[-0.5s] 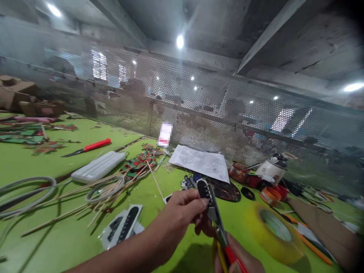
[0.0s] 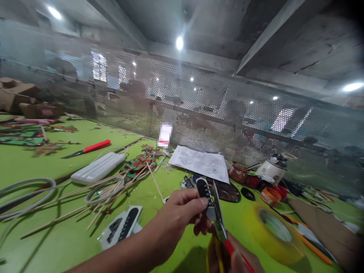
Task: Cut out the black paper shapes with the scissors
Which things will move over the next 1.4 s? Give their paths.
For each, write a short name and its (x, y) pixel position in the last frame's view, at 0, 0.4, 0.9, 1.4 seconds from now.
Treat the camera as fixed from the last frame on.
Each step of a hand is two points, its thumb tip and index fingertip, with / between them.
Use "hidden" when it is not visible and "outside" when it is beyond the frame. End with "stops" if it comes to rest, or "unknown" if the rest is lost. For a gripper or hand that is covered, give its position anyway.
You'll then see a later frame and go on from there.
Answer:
scissors with red and yellow handles: hidden hidden (245, 224) (254, 220)
black paper shape with white outline: (205, 196) (211, 203) (229, 244) (232, 230)
left hand: (210, 201)/(212, 220) (218, 209)/(222, 230) (239, 258)/outside (232, 244)/(225, 252)

